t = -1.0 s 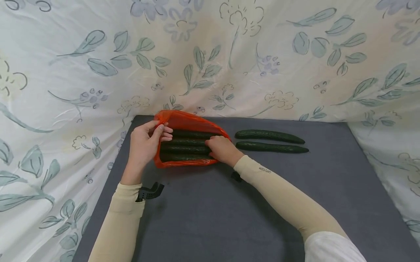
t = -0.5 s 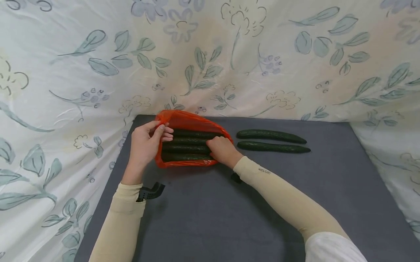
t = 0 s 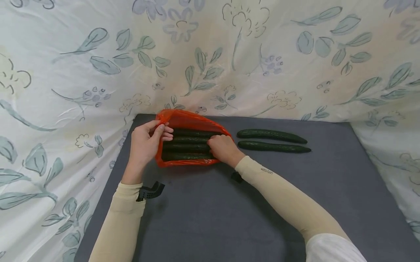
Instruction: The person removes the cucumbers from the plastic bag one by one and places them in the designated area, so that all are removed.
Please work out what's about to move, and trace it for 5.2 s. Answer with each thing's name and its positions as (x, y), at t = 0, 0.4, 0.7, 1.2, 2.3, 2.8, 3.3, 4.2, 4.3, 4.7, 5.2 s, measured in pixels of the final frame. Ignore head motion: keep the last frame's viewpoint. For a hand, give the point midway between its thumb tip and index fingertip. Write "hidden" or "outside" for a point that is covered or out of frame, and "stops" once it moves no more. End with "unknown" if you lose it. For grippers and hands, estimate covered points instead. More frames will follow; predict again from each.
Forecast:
long tapered green cucumber: (190, 148) (190, 145) (191, 140) (196, 137) (212, 133) (228, 131) (243, 129) (262, 138) (264, 139) (269, 143) (270, 147)
right hand: (212, 150) (210, 145) (208, 141) (216, 139) (242, 133) (257, 134) (272, 131) (291, 141) (293, 142) (299, 147) (300, 152)

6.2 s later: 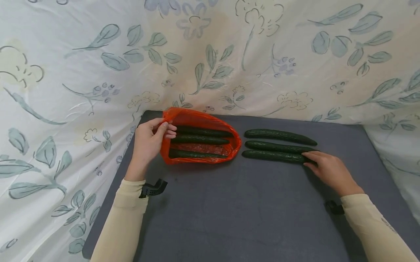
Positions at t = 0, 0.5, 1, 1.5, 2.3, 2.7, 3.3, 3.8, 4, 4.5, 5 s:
right hand: (307, 160) (307, 161) (304, 156) (289, 146) (265, 140) (255, 139) (245, 137) (230, 137) (223, 137) (215, 144) (211, 151)

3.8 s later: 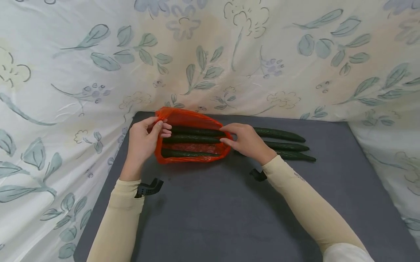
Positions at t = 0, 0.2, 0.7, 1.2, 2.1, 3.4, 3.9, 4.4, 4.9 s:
thick green cucumber: (190, 154) (190, 154) (190, 154) (190, 154) (190, 156) (188, 150) (189, 145) (193, 144) (204, 144)
right hand: (222, 136) (215, 137) (207, 143) (203, 150) (203, 158) (203, 148) (208, 145) (218, 145) (231, 145)

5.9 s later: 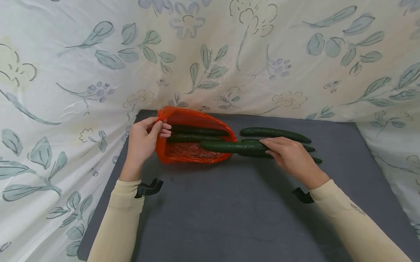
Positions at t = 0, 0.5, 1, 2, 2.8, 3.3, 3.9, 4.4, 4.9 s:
thick green cucumber: (236, 147) (246, 150) (258, 153) (272, 162) (271, 165) stops
right hand: (266, 148) (279, 152) (290, 156) (302, 163) (300, 168) (299, 169) (290, 158) (262, 141) (239, 134)

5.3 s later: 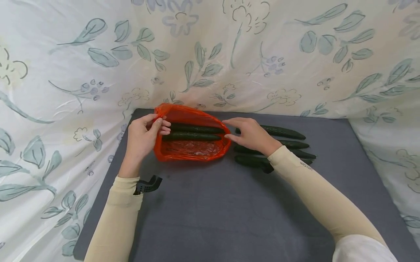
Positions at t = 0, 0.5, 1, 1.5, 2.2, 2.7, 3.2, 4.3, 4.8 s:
right hand: (225, 130) (216, 131) (206, 133) (203, 134) (203, 138) (204, 140) (205, 139) (202, 135) (204, 136)

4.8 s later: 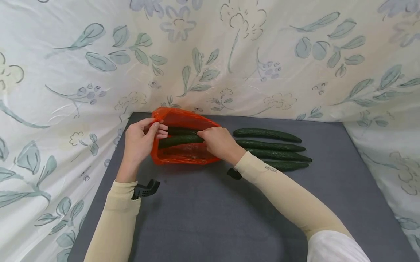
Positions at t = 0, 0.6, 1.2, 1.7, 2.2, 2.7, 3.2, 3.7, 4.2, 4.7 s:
slightly curved green cucumber: (188, 139) (191, 138) (207, 141) (225, 144) (239, 149) (255, 156) (260, 166) (265, 171) (263, 175) (263, 177)
right hand: (202, 139) (217, 138) (235, 143) (254, 146) (269, 151) (288, 163) (291, 169) (295, 175) (292, 179) (290, 180)

